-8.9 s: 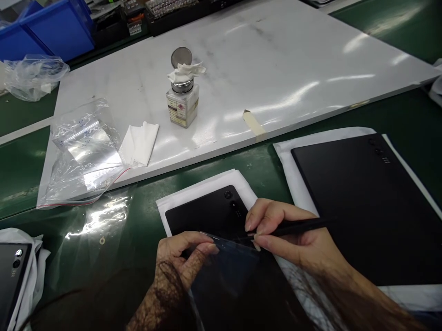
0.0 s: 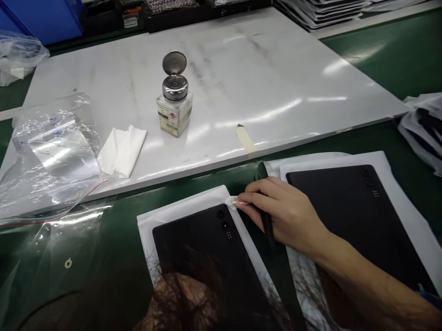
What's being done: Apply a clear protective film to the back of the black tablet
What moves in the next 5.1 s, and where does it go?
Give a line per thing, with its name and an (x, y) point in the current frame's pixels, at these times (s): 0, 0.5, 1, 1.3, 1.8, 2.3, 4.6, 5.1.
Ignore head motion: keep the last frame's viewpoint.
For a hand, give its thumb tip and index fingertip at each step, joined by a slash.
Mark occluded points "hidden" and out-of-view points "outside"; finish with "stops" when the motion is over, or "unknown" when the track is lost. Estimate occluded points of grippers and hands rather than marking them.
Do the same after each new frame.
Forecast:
clear plastic film sheet: hidden hidden (217, 315) (214, 318) (202, 315) (213, 329) hidden (221, 318)
black tweezers: (266, 213) (251, 225) (263, 177) (217, 83) (283, 110) (292, 270) (273, 223) (311, 283)
small crumpled white wipe: (233, 201) (219, 209) (215, 165) (179, 80) (178, 75) stops
right hand: (239, 195)/(238, 202) (223, 203)/(223, 209) (221, 158)/(223, 163) (180, 75)/(180, 79) (248, 62)/(210, 96) (241, 279)/(250, 272) (236, 211)/(249, 217) (259, 280)/(274, 288)

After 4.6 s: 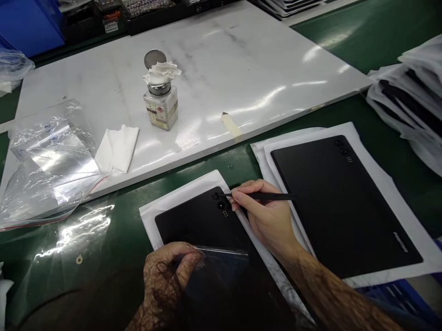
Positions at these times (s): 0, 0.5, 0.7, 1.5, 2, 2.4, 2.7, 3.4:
black tweezers: (261, 196) (293, 236) (286, 236) (268, 206) (266, 208) (265, 208) (252, 235) hidden
right hand: (228, 190)/(241, 195) (251, 242)/(265, 248) (248, 244)/(264, 250) (236, 198)/(249, 203) (232, 200)/(245, 206) (238, 200)/(248, 206) (244, 210)/(220, 207) unknown

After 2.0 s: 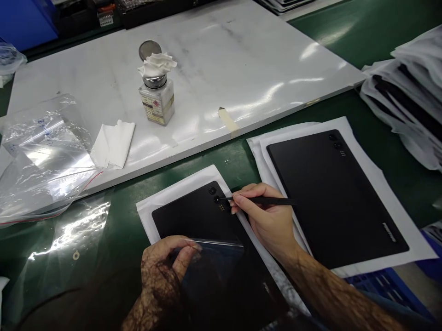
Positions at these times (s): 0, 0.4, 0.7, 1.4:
black tweezers: (261, 200) (261, 201) (248, 227) hidden
right hand: (228, 194)/(242, 199) (234, 194)/(244, 199) (240, 204)/(217, 201) unknown

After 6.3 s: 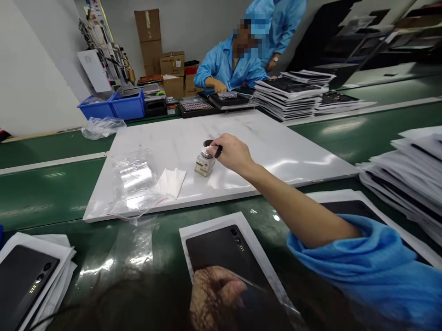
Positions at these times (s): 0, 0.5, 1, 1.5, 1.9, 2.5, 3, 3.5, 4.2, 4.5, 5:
clear plastic film sheet: (250, 301) (264, 312) (266, 317) (261, 315) (244, 298) (237, 305) (235, 304) (240, 310) (241, 313) (240, 315) (245, 310)
black tweezers: (218, 151) (254, 250) (251, 249) (272, 234) (238, 175) (265, 220) (259, 277) (274, 258) (271, 260) (279, 272) (272, 232)
small crumpled white wipe: (208, 151) (230, 233) (228, 232) (244, 218) (217, 162) (215, 151) stops
right hand: (210, 148)/(209, 151) (236, 229)/(233, 237) (235, 231)/(234, 240) (250, 219)/(247, 224) (222, 163)/(221, 166) (236, 202)/(228, 208) (230, 275)/(219, 245) (243, 258)/(253, 266) (239, 263)/(251, 271) (242, 276)/(251, 279) (245, 225)/(260, 233)

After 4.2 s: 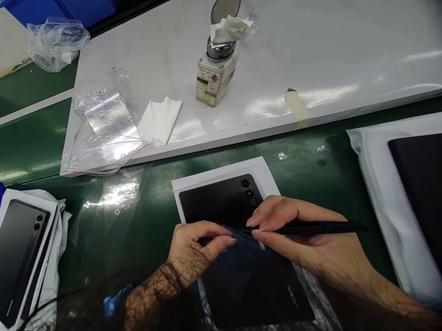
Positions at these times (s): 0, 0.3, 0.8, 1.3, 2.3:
clear plastic film sheet: (236, 271) (235, 273) (242, 265) (243, 264) (248, 273)
black tweezers: (304, 228) (316, 248) (313, 181) (313, 184) (305, 200)
left hand: (234, 238)/(234, 236) (232, 236)/(231, 235) (230, 238)/(230, 236) (231, 237)/(230, 236) (238, 249)/(238, 249)
right hand: (245, 225)/(263, 237) (246, 239)/(260, 251) (265, 173)/(288, 181) (258, 178)/(279, 185) (282, 183)/(261, 181)

